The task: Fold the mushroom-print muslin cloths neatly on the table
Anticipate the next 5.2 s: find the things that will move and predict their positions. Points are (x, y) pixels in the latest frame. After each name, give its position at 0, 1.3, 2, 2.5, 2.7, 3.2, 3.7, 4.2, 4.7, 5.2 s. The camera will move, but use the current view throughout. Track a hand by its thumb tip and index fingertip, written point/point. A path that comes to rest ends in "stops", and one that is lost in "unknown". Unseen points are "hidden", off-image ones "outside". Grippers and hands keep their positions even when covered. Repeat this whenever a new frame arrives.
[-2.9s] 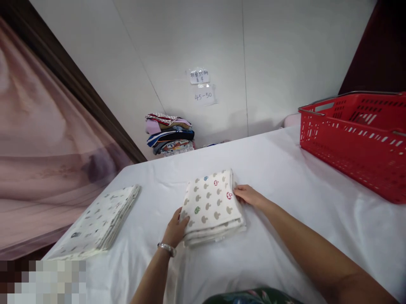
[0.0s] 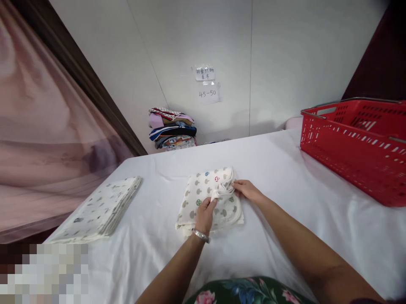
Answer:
left hand: (215, 199)/(218, 203) (219, 206)/(220, 207) (230, 188)/(226, 191) (224, 185)/(223, 188) (225, 185)/(224, 188) (226, 180)/(225, 183) (224, 180)/(223, 183) (208, 173)/(204, 170) (205, 173)/(202, 172) (203, 175)/(200, 174)
right hand: (231, 184)/(232, 189) (233, 185)/(235, 187) (232, 183)/(233, 189) (232, 186)/(235, 189) (231, 183)/(233, 189) (229, 184)/(234, 187) (230, 178)/(234, 181) (229, 176)/(233, 178) (232, 176)/(234, 176) (232, 175)/(234, 176)

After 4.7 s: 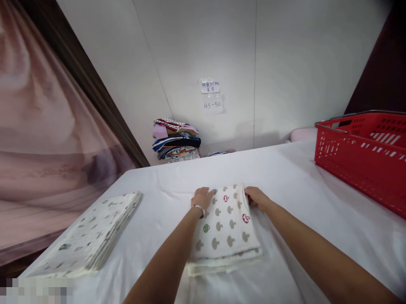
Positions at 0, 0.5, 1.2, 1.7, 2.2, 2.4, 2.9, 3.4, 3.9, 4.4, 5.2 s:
folded mushroom-print muslin cloth: (223, 223) (224, 224) (222, 221) (223, 223) (223, 227) (221, 230) (222, 229) (221, 229) (220, 229) (221, 229) (243, 230)
left hand: (213, 190)/(209, 188) (210, 191)/(206, 190) (200, 219)/(195, 218) (200, 239)/(191, 225) (195, 247)/(189, 232) (204, 260)/(199, 241) (203, 262)/(206, 254) (200, 260)/(204, 257) (203, 267)/(208, 264) (193, 242)/(191, 238) (204, 227)/(201, 213)
right hand: (243, 193)/(246, 194) (244, 192)/(246, 194) (249, 211)/(246, 207) (252, 226)/(246, 209) (262, 224)/(261, 205) (262, 251)/(253, 236) (266, 261)/(256, 257) (260, 262)/(254, 258) (262, 253)/(252, 251) (243, 277)/(230, 255) (268, 259)/(255, 241)

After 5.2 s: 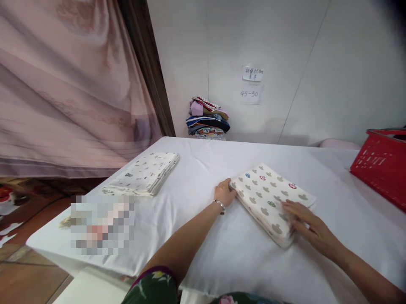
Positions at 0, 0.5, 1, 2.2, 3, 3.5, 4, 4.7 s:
folded mushroom-print muslin cloth: (271, 198) (268, 196) (268, 196) (269, 199) (246, 187) (235, 187) stops
left hand: (234, 190)/(230, 180) (225, 181)/(228, 178) (233, 176)/(236, 168) (247, 190)/(244, 178) unknown
right hand: (292, 221)/(282, 207) (280, 231)/(270, 215) (269, 190)/(262, 181) (260, 172)/(260, 165) (269, 197)/(277, 186) (262, 213)/(263, 195) (273, 182)/(272, 172) (271, 181)/(267, 174)

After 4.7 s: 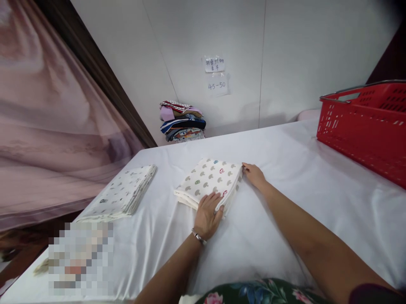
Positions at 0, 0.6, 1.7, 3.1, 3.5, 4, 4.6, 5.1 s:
left hand: (222, 208)/(224, 197) (224, 213)/(230, 205) (182, 208)/(184, 202) (180, 199)/(184, 191) (186, 200)/(192, 197) (183, 205)/(190, 201) (184, 202)/(191, 199) (195, 192)/(195, 183)
right hand: (245, 170)/(242, 164) (242, 180)/(233, 178) (227, 216)/(209, 209) (216, 224)/(207, 209) (213, 212)/(215, 213) (215, 216)/(214, 215) (216, 215)/(211, 216) (218, 218)/(210, 217)

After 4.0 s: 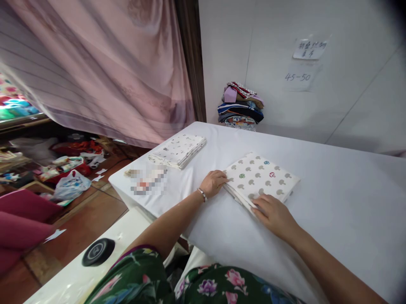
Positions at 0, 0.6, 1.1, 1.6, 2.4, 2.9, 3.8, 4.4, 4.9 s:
folded mushroom-print muslin cloth: (260, 181) (259, 181) (260, 180) (256, 186) (255, 187) (256, 184) (270, 185) stops
left hand: (224, 182)/(230, 182) (226, 180)/(233, 181) (241, 176)/(243, 169) (241, 184)/(242, 172) (240, 184)/(242, 172) (234, 171)/(233, 167) (253, 196)/(253, 182) (243, 179)/(242, 170) (246, 179)/(242, 169)
right hand: (255, 208)/(252, 207) (255, 208)/(249, 206) (255, 211)/(247, 206) (243, 166)/(244, 157) (244, 164)/(246, 156) (284, 175)/(284, 172) (256, 207)/(252, 190) (279, 214)/(277, 197) (274, 212)/(270, 196)

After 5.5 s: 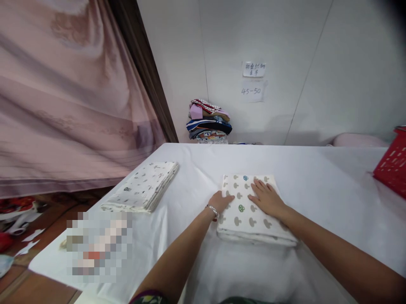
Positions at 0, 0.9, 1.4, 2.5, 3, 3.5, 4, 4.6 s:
folded mushroom-print muslin cloth: (253, 206) (251, 206) (252, 205) (267, 210) stops
left hand: (234, 197)/(227, 197) (232, 194)/(227, 200) (231, 194)/(228, 199) (273, 258)/(279, 248) (279, 253)/(277, 250) (285, 266)/(280, 255) (285, 255)/(279, 250) (289, 245)/(285, 243)
right hand: (250, 196)/(251, 185) (228, 189)/(227, 180) (261, 247)/(251, 223) (319, 215)/(315, 206) (309, 205)/(311, 207) (306, 212)/(311, 216) (309, 209)/(311, 211) (312, 225)/(299, 221)

